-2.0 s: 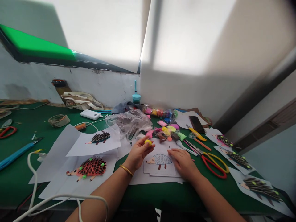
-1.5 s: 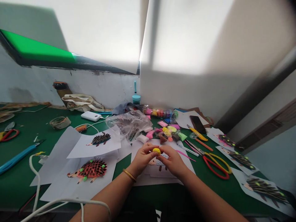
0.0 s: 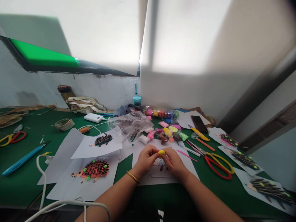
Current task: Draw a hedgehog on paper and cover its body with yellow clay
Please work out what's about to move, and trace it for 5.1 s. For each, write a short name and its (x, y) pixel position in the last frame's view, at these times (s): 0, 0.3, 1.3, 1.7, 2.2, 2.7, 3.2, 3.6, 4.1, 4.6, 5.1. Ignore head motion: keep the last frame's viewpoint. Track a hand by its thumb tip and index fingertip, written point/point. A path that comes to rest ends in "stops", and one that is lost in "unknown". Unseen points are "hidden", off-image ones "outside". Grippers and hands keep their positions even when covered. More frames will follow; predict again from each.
left hand: (162, 153)/(160, 154) (161, 153)/(163, 151) (162, 156)/(163, 151) (161, 155)/(161, 148) (162, 155)/(161, 146) (159, 153)/(160, 147) (161, 154)/(160, 154) (162, 156)/(162, 155) stops

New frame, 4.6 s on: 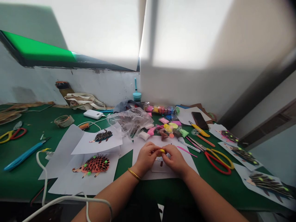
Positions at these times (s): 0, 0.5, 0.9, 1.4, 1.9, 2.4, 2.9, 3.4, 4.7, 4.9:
left hand: (161, 150)/(163, 149) (162, 151)/(163, 152) (161, 151)/(162, 153) (162, 153)/(163, 149) (161, 151)/(162, 145) (158, 148)/(160, 143) (156, 148)/(159, 144) (160, 150)/(159, 151) (159, 147)/(160, 150) (161, 150)/(162, 145)

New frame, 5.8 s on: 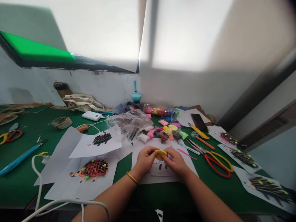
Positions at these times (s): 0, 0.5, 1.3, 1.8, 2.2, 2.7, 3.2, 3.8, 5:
right hand: (162, 155)/(162, 157) (162, 155)/(162, 158) (160, 157)/(161, 160) (159, 159)/(158, 158) (160, 157)/(159, 159) (160, 157)/(157, 154) (164, 156)/(162, 143) stops

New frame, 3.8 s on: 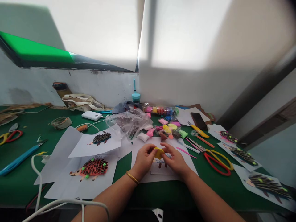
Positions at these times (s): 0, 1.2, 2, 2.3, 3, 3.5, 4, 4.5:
yellow clay piece: (159, 152) (160, 152) (159, 154) (159, 155) (161, 157) (161, 156) (162, 158) (161, 156)
left hand: (156, 149)/(157, 149) (160, 153)/(160, 147) (156, 149)/(159, 147) (159, 152)/(158, 152) (160, 153)/(161, 150) (160, 153)/(162, 148) (162, 154)/(164, 152) (159, 153)/(160, 153)

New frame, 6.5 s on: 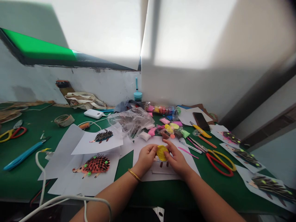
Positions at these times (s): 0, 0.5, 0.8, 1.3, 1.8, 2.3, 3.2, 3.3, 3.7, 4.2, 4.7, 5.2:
left hand: (158, 147)/(160, 147) (159, 148)/(160, 143) (158, 148)/(160, 150) (159, 149)/(161, 146) (162, 153)/(160, 146) (160, 152)/(161, 151) (159, 148)/(159, 149) (159, 148)/(159, 147) (158, 148)/(161, 146) (159, 149)/(160, 146) (161, 151)/(159, 144) (161, 152)/(158, 141)
right hand: (165, 152)/(163, 140) (165, 154)/(164, 140) (164, 155)/(163, 141) (164, 156)/(162, 141) (164, 153)/(163, 141) (163, 154)/(159, 144) (166, 150)/(164, 145) (165, 151)/(163, 143) (165, 151)/(162, 147) (164, 151)/(163, 149) (166, 150)/(164, 148) (165, 150)/(165, 144)

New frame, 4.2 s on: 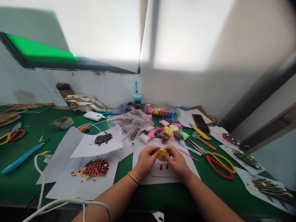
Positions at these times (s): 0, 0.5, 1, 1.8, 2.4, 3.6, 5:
yellow clay piece: (163, 155) (163, 154) (163, 151) (164, 152) (172, 141) (164, 152) (160, 155)
left hand: (159, 152)/(160, 148) (161, 153)/(159, 147) (161, 154)/(157, 144) (160, 150)/(159, 150) (157, 169)/(156, 147) (156, 165)/(155, 150) (159, 153)/(160, 151)
right hand: (164, 154)/(163, 152) (166, 152)/(163, 151) (165, 152)/(165, 146) (163, 157)/(160, 145) (171, 145)/(171, 135) (164, 157)/(160, 146) (163, 151)/(160, 147)

